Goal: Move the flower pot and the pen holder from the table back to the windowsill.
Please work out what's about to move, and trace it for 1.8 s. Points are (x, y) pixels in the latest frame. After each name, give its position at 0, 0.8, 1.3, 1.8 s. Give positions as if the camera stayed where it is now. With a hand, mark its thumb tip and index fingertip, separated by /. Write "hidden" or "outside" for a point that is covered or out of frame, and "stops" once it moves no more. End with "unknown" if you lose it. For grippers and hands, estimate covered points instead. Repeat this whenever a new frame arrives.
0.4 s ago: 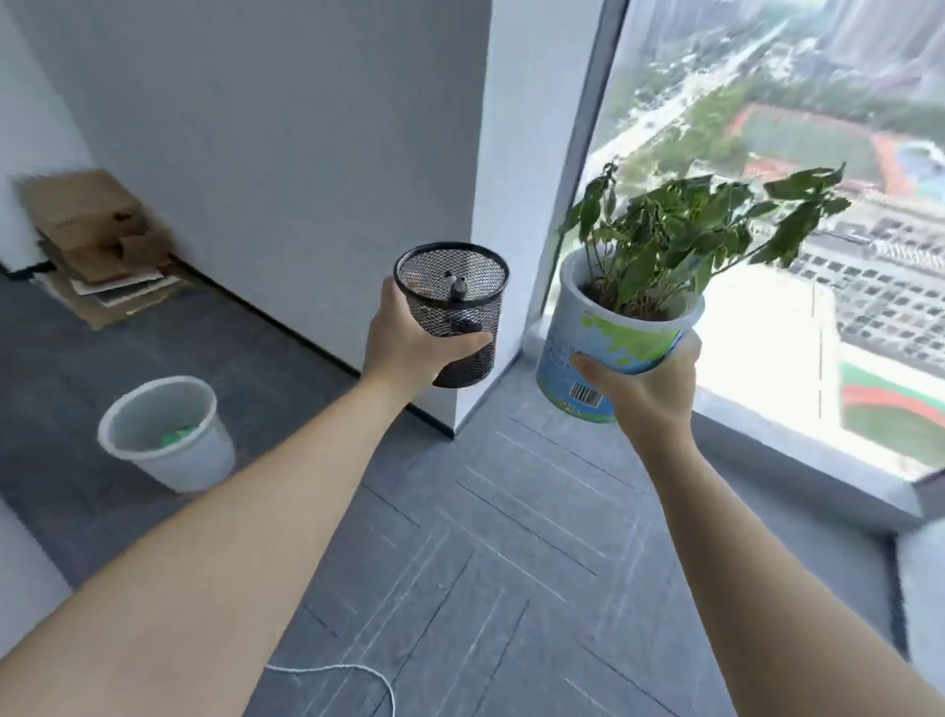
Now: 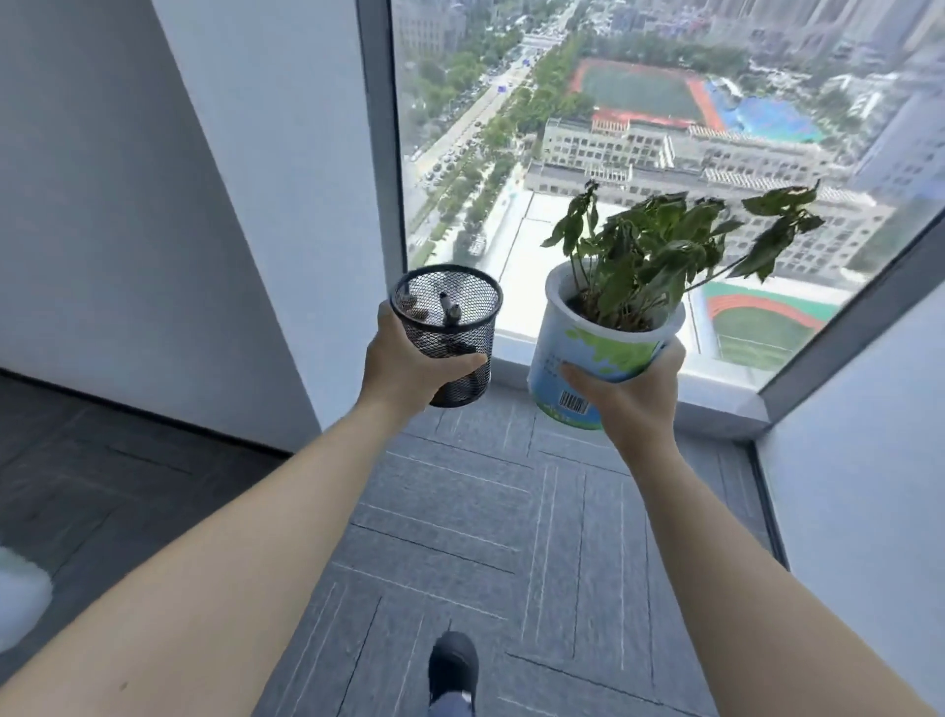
black mesh pen holder: (447, 334) (558, 258) (561, 308) (551, 346)
blue flower pot with leafy plant: (602, 346) (643, 268) (616, 319) (595, 355)
left hand: (483, 356)/(421, 297) (574, 269)/(543, 244) (572, 317)/(552, 299) (560, 355)/(542, 338)
right hand: (562, 366)/(633, 326) (622, 277)/(656, 267) (601, 326)/(627, 320) (581, 360)/(605, 354)

